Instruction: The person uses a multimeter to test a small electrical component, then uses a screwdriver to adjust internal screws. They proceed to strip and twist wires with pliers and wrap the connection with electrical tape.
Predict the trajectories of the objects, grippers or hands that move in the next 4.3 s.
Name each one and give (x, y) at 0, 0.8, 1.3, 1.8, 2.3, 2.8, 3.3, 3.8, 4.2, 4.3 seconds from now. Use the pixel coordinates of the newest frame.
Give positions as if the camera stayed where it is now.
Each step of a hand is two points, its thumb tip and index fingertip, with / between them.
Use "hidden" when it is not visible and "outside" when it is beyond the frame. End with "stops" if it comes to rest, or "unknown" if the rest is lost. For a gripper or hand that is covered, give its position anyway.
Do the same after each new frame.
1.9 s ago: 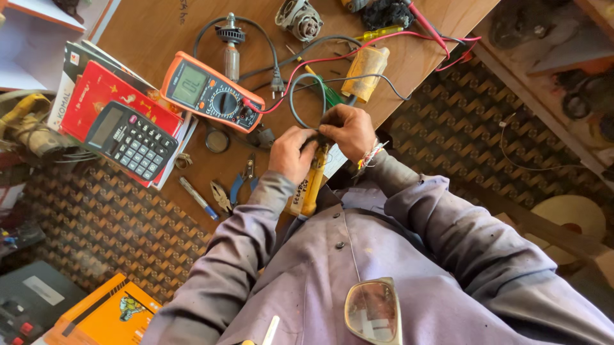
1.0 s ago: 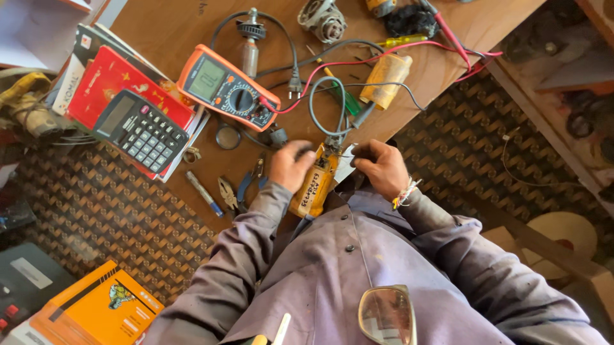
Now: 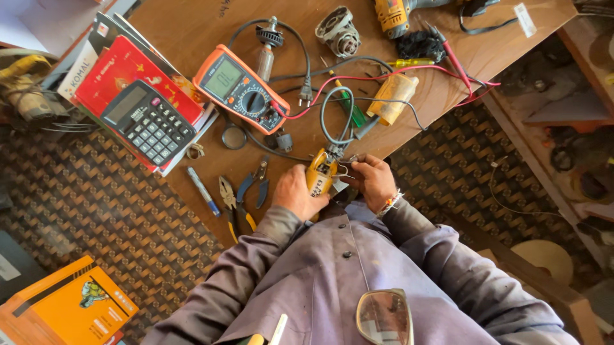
yellow angle grinder body: (319, 178) (320, 175) (308, 182) (304, 187) (312, 184) (317, 193) stops
red multimeter probe: (453, 58) (458, 56) (463, 59) (385, 139) (375, 165) (355, 176) (351, 140) (332, 120) (329, 121) (328, 124)
black multimeter probe: (464, 75) (454, 61) (449, 54) (378, 143) (361, 159) (349, 164) (369, 155) (374, 155) stops
left hand: (329, 195)/(305, 166) (329, 195)/(305, 163) (325, 174)/(310, 159) (323, 159)/(317, 161) (323, 152)/(324, 150) (329, 171)/(329, 162) (332, 167)/(332, 165) stops
right hand: (355, 163)/(350, 162) (470, 73)/(481, 57) (464, 68)/(464, 63) (405, 154)/(399, 141) (377, 176)/(375, 164) (357, 181)/(363, 175) (363, 152)/(358, 141) (338, 127)/(334, 124) (338, 129)/(331, 125) (341, 131)/(333, 126)

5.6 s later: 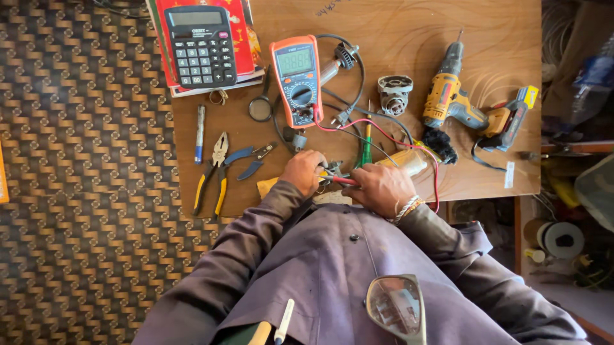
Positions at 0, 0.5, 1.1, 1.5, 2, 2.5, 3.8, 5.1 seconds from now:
yellow angle grinder body: (293, 182) (291, 181) (288, 173) (284, 162) (286, 166) (288, 166) (293, 173) (292, 172)
red multimeter probe: (344, 180) (344, 176) (370, 183) (371, 183) (369, 182) (358, 177) (356, 119) (362, 123)
black multimeter probe: (345, 185) (342, 181) (357, 183) (356, 185) (352, 181) (349, 176) (364, 185) (365, 187)
left hand: (320, 168)/(322, 164) (323, 165)/(322, 162) (318, 185)/(327, 163) (320, 180)/(322, 176) (330, 164)/(333, 159) (331, 165)/(333, 158) (336, 173)/(335, 173) (337, 175)/(336, 174)
right hand: (345, 193)/(362, 185) (354, 183)/(364, 184) (373, 197)/(382, 196) (370, 198)/(376, 194) (365, 197)/(372, 192) (359, 191)/(365, 187) (359, 125)/(359, 123) (364, 125)/(365, 125)

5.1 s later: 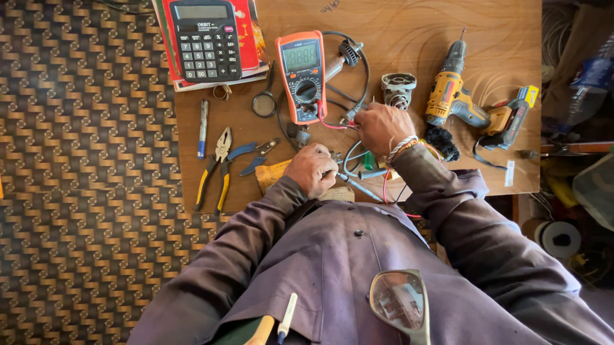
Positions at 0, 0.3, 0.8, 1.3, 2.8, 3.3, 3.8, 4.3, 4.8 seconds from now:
red multimeter probe: (358, 125) (359, 126) (359, 126) (358, 127) (361, 124) (358, 122) (357, 98) (355, 173) outside
black multimeter probe: (360, 187) (358, 186) (359, 187) (359, 186) (357, 184) (356, 183) (355, 183) (342, 182) (601, 137)
left hand: (332, 175)/(331, 174) (332, 174)/(332, 173) (331, 175)/(331, 173) (332, 174)/(332, 173) (330, 173)/(330, 171) (331, 173)/(329, 171) (329, 173)/(328, 171) (323, 170)/(326, 165) (327, 165)/(327, 161)
right hand: (359, 126)/(361, 126) (363, 131)/(365, 128) (362, 129)/(365, 128) (363, 128)/(366, 127) (363, 126)/(365, 126) (362, 129)/(365, 127) (362, 122)/(364, 111) (343, 192)/(346, 187) (581, 137)/(602, 121)

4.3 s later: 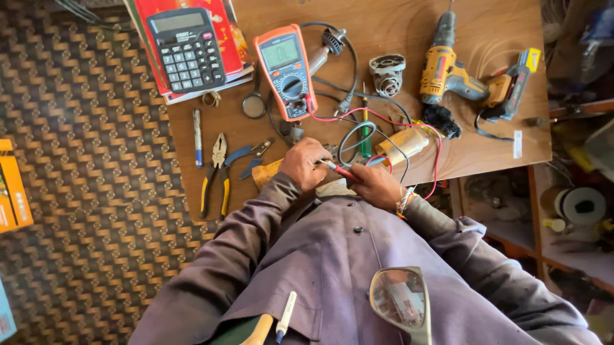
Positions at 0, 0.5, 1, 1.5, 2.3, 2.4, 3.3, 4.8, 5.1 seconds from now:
yellow angle grinder body: (285, 169) (287, 169) (290, 172) (282, 176) (293, 168) (293, 168) (297, 174) (294, 176) (292, 176)
red multimeter probe: (342, 172) outside (503, 53) (557, 58) (557, 58) (557, 58) (557, 58) hidden hidden
black multimeter probe: (345, 176) outside (505, 55) (504, 62) (504, 62) (504, 62) hidden hidden hidden
grey power cord: (357, 144) (357, 144) (357, 144) (346, 142) (335, 117) (335, 117) (332, 107) stops
left hand: (326, 166)/(328, 161) (329, 161)/(329, 157) (311, 144)/(314, 137) (302, 182)/(306, 151) (306, 170)/(314, 144) (305, 168)/(319, 145) (309, 165)/(312, 142) (319, 145)/(319, 139) (320, 148)/(321, 135)
right hand: (350, 185)/(353, 180) (610, 96)/outside (494, 71)/(510, 54) (366, 172)/(365, 165) (348, 178)/(347, 171) (347, 175)/(346, 170) (327, 144)/(333, 144) (325, 144)/(323, 150) (324, 144)/(322, 149)

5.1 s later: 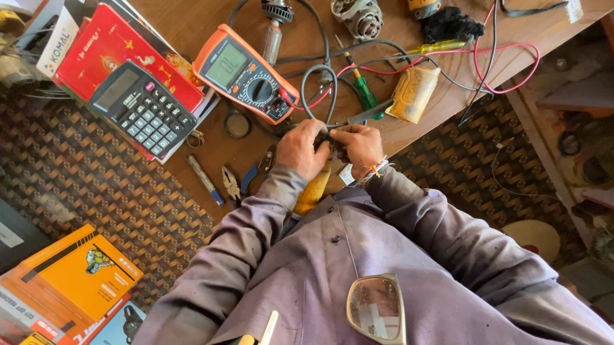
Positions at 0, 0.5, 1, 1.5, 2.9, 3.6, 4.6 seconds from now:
yellow angle grinder body: (314, 180) (312, 179) (314, 180) (317, 177) (317, 170) (319, 162) (316, 158)
left hand: (328, 143)/(323, 130) (328, 140)/(330, 132) (330, 133)/(325, 132) (330, 136)/(334, 124) (323, 133)/(326, 124) (323, 133)/(325, 122) (317, 130)/(317, 124)
right hand: (333, 131)/(333, 135) (340, 137)/(336, 138) (337, 132)/(335, 135) (344, 139)/(340, 139) (328, 152)/(328, 141) (328, 148)/(327, 141) (325, 135)/(330, 125)

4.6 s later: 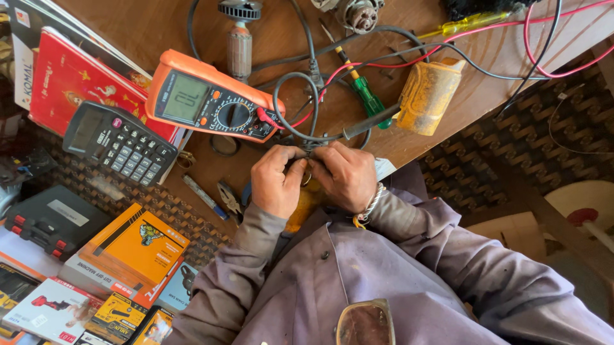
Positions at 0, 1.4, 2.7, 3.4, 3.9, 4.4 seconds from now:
left hand: (302, 160)/(301, 155) (308, 158)/(309, 149) (319, 157)/(314, 158) stops
right hand: (311, 165)/(316, 154) (322, 172)/(331, 164) (320, 176)/(330, 163) (321, 176)/(330, 164) (320, 176)/(330, 163) (326, 173)/(333, 162)

